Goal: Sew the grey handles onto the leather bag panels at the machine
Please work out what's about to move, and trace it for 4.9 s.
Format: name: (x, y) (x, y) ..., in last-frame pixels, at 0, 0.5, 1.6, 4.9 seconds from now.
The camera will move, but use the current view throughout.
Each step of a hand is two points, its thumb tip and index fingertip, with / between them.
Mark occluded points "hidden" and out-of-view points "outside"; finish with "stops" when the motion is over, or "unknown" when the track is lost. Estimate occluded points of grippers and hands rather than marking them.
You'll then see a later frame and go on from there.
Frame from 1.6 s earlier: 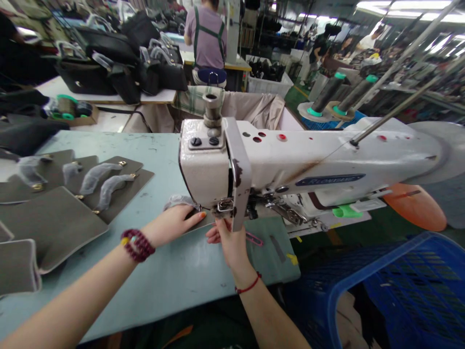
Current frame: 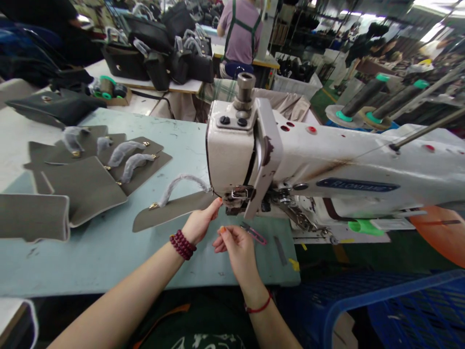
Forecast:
grey leather panel with wrapped handle: (174, 208) (184, 243) (191, 252) (193, 240)
left hand: (221, 200)/(213, 218) (225, 205)/(229, 225) (226, 194)/(219, 188) outside
right hand: (223, 226)/(219, 233) (231, 223)/(227, 234) (221, 209)/(217, 222) unknown

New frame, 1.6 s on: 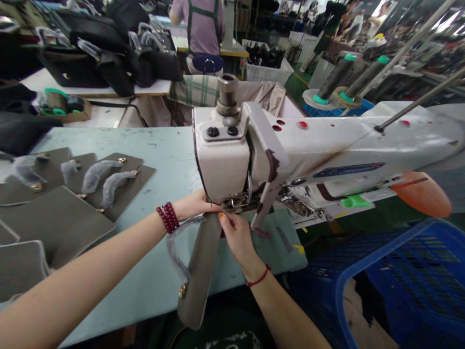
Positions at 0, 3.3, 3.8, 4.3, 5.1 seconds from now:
grey leather panel with wrapped handle: (200, 267) (199, 252) stops
grey leather panel with wrapped handle: hidden outside outside (139, 339) (196, 198)

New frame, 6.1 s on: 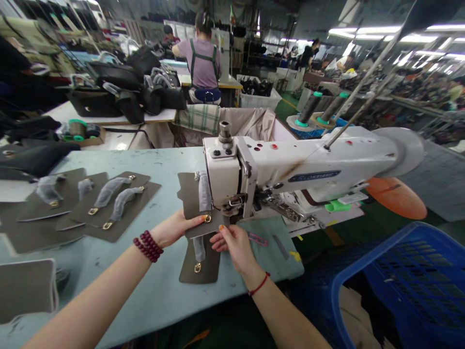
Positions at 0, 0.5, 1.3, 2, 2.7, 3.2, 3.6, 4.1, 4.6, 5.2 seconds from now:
grey leather panel with wrapped handle: (200, 258) (200, 258) (200, 258) (200, 258) (200, 258) (202, 205) (148, 201) (160, 214) hidden hidden
grey leather panel with wrapped handle: (199, 203) (198, 197) (194, 196) (187, 233) (194, 246) (194, 246) (194, 246) (194, 246) (203, 241) (198, 238)
pink thread snips: (256, 238) (256, 238) (256, 238) (256, 238) (255, 240) (268, 235) (216, 223) (256, 253) (260, 233) (260, 233)
left hand: (205, 217)/(209, 212) (205, 212)/(208, 208) (203, 216)/(204, 209) (219, 245)/(219, 271) (190, 221)/(197, 224) (210, 209)/(209, 216) (147, 217)/(148, 213) (160, 212)/(157, 214) (208, 271)/(215, 253) (209, 232)/(217, 215)
right hand: (221, 224)/(216, 234) (220, 218)/(213, 229) (220, 215)/(211, 227) (226, 218)/(228, 234) (255, 241)/(254, 233) (270, 242)/(267, 236) (218, 229)/(219, 227) (258, 253)/(255, 263) (244, 235)/(236, 231) (230, 227)/(220, 224)

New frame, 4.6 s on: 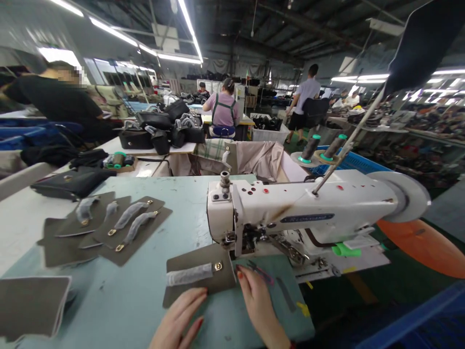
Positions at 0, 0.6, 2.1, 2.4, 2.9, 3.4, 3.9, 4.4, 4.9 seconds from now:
grey leather panel with wrapped handle: (199, 274) (194, 271) (190, 268) (186, 267) (194, 261) (191, 263) (183, 260) (190, 247) (192, 251)
left hand: (202, 313)/(211, 291) (207, 265)/(217, 247) (213, 267)/(215, 252) (214, 266)/(217, 250) (211, 263)/(213, 246) (211, 263)/(213, 247) (214, 259)/(215, 248) (213, 243)/(203, 250) (215, 278)/(219, 274)
right hand: (242, 273)/(235, 267) (228, 262)/(219, 258) (230, 269)/(220, 271) (225, 267)/(219, 276) (234, 263)/(223, 271) (226, 268)/(219, 274) (226, 265)/(221, 277) (224, 249)/(220, 265) (223, 250)/(219, 262)

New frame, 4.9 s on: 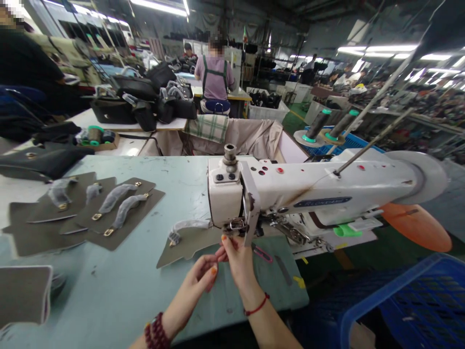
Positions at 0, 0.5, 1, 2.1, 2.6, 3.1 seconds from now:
grey leather panel with wrapped handle: (190, 240) (187, 242) (185, 245) (180, 255) (190, 289) (224, 284)
left hand: (217, 264)/(221, 259) (221, 236)/(218, 253) (222, 232)/(217, 246) unknown
right hand: (224, 235)/(220, 246) (230, 241)/(222, 249) (228, 254)/(221, 261) (212, 235)/(207, 240) (217, 242)/(215, 256) (228, 248)/(234, 262)

